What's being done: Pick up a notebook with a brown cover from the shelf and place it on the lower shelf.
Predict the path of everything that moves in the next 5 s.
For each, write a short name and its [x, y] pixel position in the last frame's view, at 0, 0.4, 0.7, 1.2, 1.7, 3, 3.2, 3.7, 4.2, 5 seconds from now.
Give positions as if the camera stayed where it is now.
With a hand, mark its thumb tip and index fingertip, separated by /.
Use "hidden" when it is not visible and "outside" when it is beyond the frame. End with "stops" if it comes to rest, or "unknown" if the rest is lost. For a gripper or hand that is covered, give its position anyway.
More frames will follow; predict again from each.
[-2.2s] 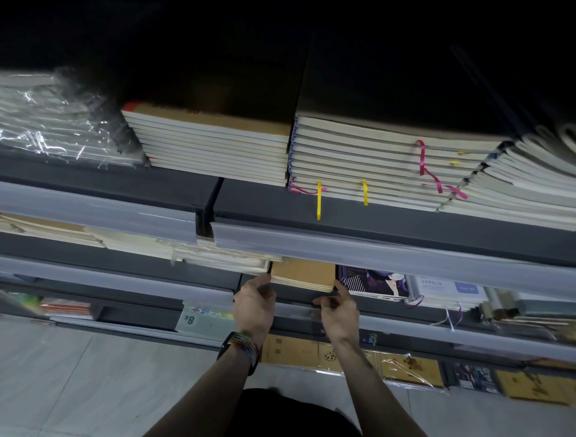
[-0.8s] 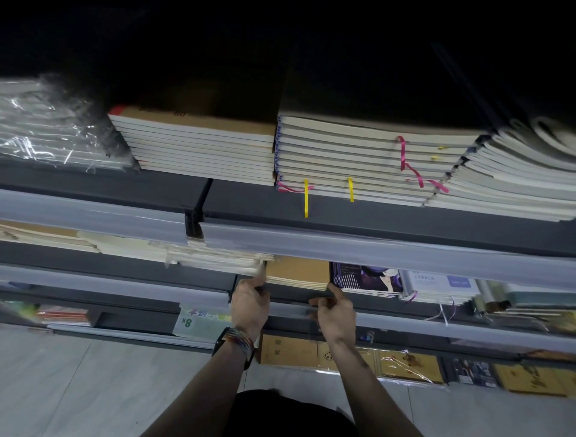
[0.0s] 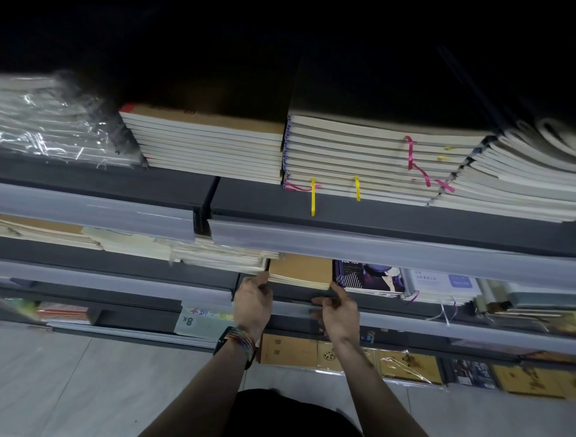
left hand: [264, 285]/[269, 280] [268, 289]/[270, 280] [265, 290]/[270, 283] [268, 290]/[268, 279] [265, 289]/[267, 272] [266, 289]/[266, 281] [265, 289]/[266, 281] [267, 289]/[267, 277] [284, 289]/[273, 274] [401, 315]/[390, 295]
right hand: [323, 299]/[331, 281] [322, 299]/[331, 282] [321, 300]/[330, 284] [323, 300]/[329, 283] [323, 300]/[331, 281] [324, 299]/[331, 279] [325, 300]/[331, 280] [323, 299]/[332, 279] [333, 300]/[339, 278] [471, 325]/[473, 306]

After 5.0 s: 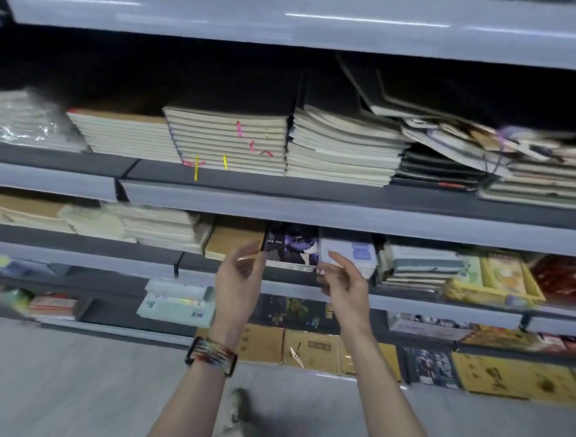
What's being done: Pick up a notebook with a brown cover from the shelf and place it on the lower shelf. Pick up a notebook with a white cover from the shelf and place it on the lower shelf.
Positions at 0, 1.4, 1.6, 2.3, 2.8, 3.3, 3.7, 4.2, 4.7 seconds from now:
white notebook with lavender spine: hidden [541, 107] [541, 107] [540, 116] [537, 124] [534, 147] [536, 198] [519, 240] [468, 298]
left hand: [262, 254]/[259, 242] [431, 157]/[434, 136] [480, 142]/[489, 116] [555, 131]/[534, 115] [487, 125]/[491, 111] [466, 164]/[463, 138] [473, 205]/[482, 191] [460, 249]/[457, 237] [420, 306]/[416, 293]
right hand: [327, 268]/[327, 253] [564, 185]/outside outside [550, 130]/[557, 147] outside [556, 203]/[557, 189] [552, 233]/[540, 221] [552, 273]/[545, 252] [495, 329]/[491, 313]

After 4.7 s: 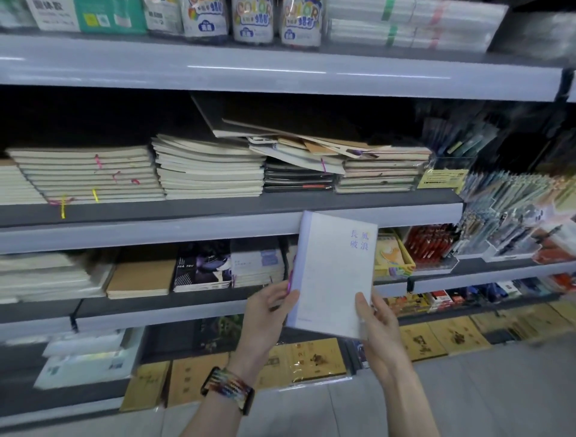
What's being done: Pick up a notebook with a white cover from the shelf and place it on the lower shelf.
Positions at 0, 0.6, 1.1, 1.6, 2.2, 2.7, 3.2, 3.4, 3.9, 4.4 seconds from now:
white notebook with lavender spine: [333, 275] [293, 297] [257, 282] [245, 265] [244, 262] [252, 263] [254, 262] stops
left hand: [298, 291]/[296, 282] [262, 321]/[260, 310] [230, 298]/[229, 290] [222, 269]/[221, 266] [221, 260]/[221, 259] [227, 268]/[231, 265] [233, 278]/[232, 261] [233, 276]/[233, 260] [232, 273]/[233, 261] [230, 277]/[234, 268]
right hand: [357, 295]/[354, 283] [315, 317]/[310, 306] [277, 289]/[278, 284] [266, 261]/[272, 252] [256, 259]/[261, 251] [268, 270]/[272, 259] [269, 275]/[278, 258] [277, 276]/[284, 262] [274, 271]/[278, 255] [276, 273]/[278, 263]

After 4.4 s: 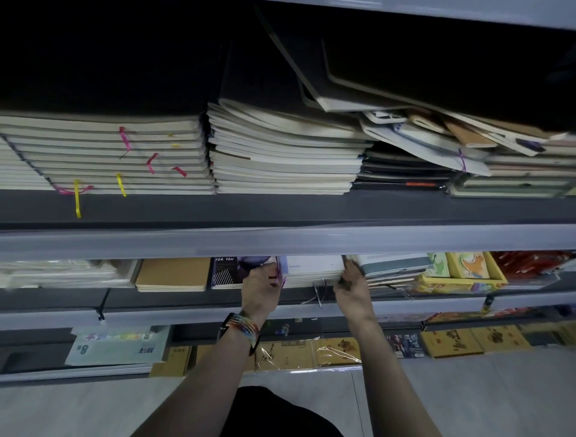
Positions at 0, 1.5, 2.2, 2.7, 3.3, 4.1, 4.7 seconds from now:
left hand: [279, 280]/[283, 268] [274, 298]/[291, 283] [266, 267]/[271, 259] [277, 267]/[290, 260] [278, 272]/[291, 261] [289, 290]/[280, 269] [333, 281]/[329, 263]
right hand: [336, 280]/[336, 266] [341, 305]/[344, 274] [342, 300]/[347, 269] [338, 294]/[342, 264] [339, 291]/[342, 267] [354, 307]/[355, 275] [410, 297]/[412, 271]

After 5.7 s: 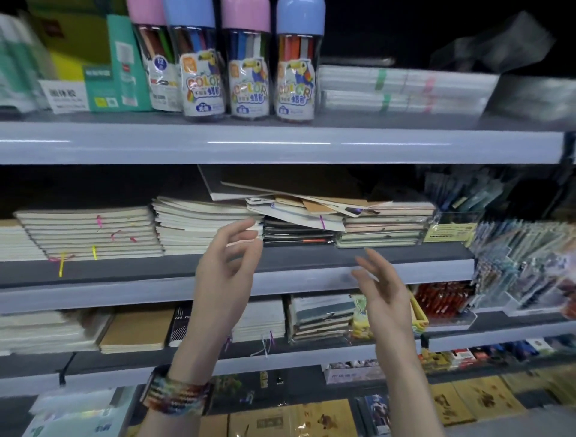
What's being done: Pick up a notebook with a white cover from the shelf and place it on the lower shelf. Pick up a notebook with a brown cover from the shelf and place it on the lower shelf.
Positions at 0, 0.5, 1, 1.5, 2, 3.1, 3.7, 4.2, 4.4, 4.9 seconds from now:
large brown notebook with printed title: [290, 184] [301, 187] [298, 191] [299, 199] [308, 217] [321, 291] [262, 282] [134, 308] [56, 326] outside
left hand: [258, 239]/[258, 221] [258, 189]/[254, 181] [253, 188]/[232, 208] [254, 190]/[229, 202] [245, 208]/[241, 190] [256, 269]/[248, 251] [202, 309]/[197, 302] [33, 358]/[30, 329] outside outside
right hand: [359, 269]/[365, 248] [358, 212]/[367, 189] [358, 207]/[368, 190] [371, 216]/[373, 200] [382, 242]/[399, 225] [346, 280]/[351, 265] [281, 306]/[281, 288] [142, 323]/[146, 308] [39, 344]/[54, 321] outside

